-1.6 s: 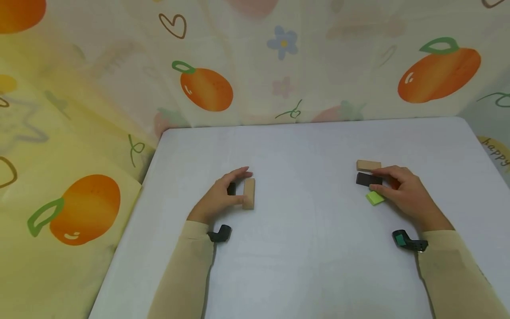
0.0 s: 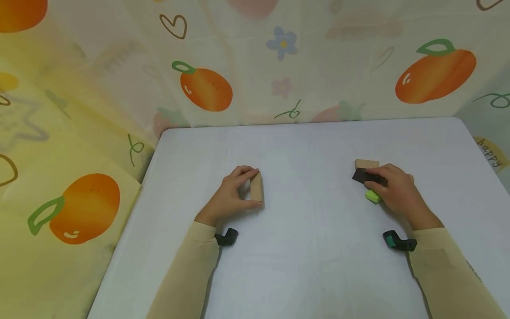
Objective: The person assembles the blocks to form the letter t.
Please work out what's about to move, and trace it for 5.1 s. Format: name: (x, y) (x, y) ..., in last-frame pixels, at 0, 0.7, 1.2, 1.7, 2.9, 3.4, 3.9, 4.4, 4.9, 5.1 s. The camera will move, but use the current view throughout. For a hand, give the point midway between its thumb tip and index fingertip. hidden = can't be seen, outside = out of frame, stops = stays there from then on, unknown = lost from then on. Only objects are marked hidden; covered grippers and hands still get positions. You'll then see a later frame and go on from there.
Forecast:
long light wooden block: (257, 188) (277, 199) (292, 206) stops
black rectangular block: (366, 176) (361, 176) (342, 181) (329, 188) (309, 184) stops
left hand: (255, 186) (277, 199) (291, 205) (289, 205) (287, 205) (287, 204) (287, 204) (287, 199) (272, 181) (260, 174)
right hand: (360, 178) (356, 178) (337, 184) (324, 189) (304, 184) stops

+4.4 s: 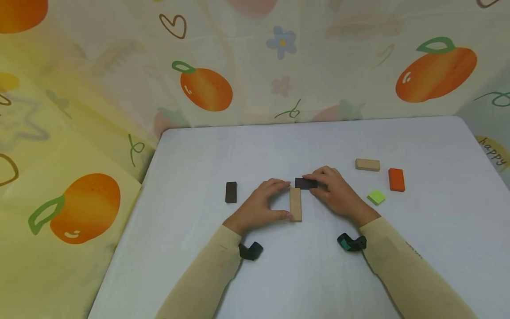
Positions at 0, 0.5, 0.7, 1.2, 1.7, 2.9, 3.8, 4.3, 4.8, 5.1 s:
black rectangular block: (231, 192) (231, 192) (231, 192) (231, 192) (231, 192) (243, 183) (262, 184) (268, 182) (277, 183) (280, 183)
left hand: (287, 199) (272, 180) (260, 173) (232, 164) (227, 176) (240, 182) (258, 184) (265, 183) (273, 182) (276, 182)

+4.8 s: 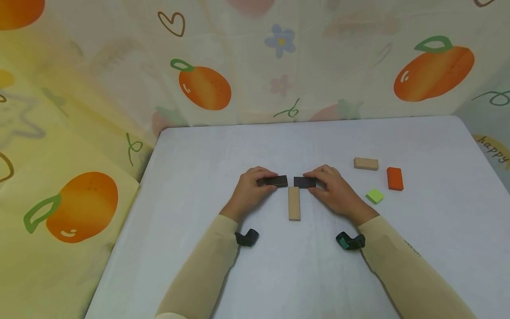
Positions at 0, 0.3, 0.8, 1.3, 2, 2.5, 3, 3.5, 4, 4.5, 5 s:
black rectangular block: (276, 182) (279, 182) (281, 182) (283, 182) (283, 182) (283, 181) (284, 181) (284, 182) (283, 182) (287, 183) (287, 183)
left hand: (272, 181) (275, 181) (277, 182) (278, 182) (279, 182) (279, 182) (279, 182) (279, 182) (281, 183) (291, 186) (292, 187)
right hand: (302, 182) (301, 182) (302, 182) (301, 182) (301, 182) (301, 182) (300, 182) (300, 183) (300, 181) (300, 181) (309, 172)

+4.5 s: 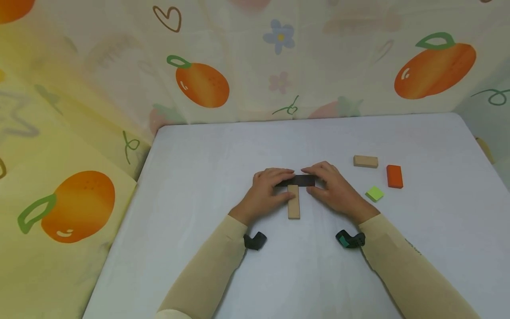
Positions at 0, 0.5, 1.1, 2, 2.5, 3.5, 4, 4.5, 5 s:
short light wooden block: (366, 161) (366, 161) (364, 161) (362, 160) (356, 162) (333, 164) (321, 165) (309, 163) (299, 163)
right hand: (299, 179) (308, 171) (337, 157) (350, 158) (349, 162) (328, 164) (316, 165) (304, 162) (296, 158)

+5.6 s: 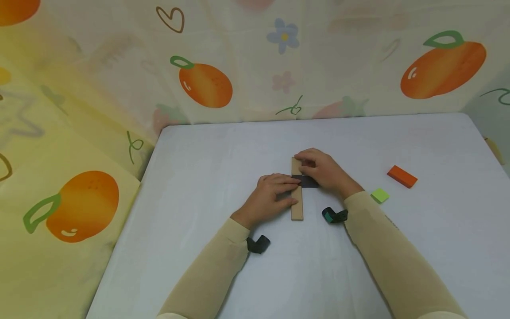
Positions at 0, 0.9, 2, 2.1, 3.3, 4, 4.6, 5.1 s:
right hand: (292, 163) (292, 163) (291, 162) (292, 161) (327, 144) (358, 155) (372, 176) (368, 190)

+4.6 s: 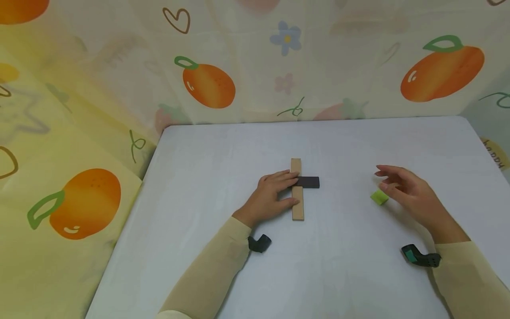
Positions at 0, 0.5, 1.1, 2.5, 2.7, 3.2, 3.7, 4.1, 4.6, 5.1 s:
lime green square block: (380, 197) (380, 195) (379, 193) (334, 214) (326, 221) (315, 226) (315, 227) (309, 227) (304, 227) (302, 227)
right hand: (372, 177) (369, 191) (371, 191) (326, 213) (317, 220) (307, 225) (310, 224) (306, 222) (301, 221) (300, 221)

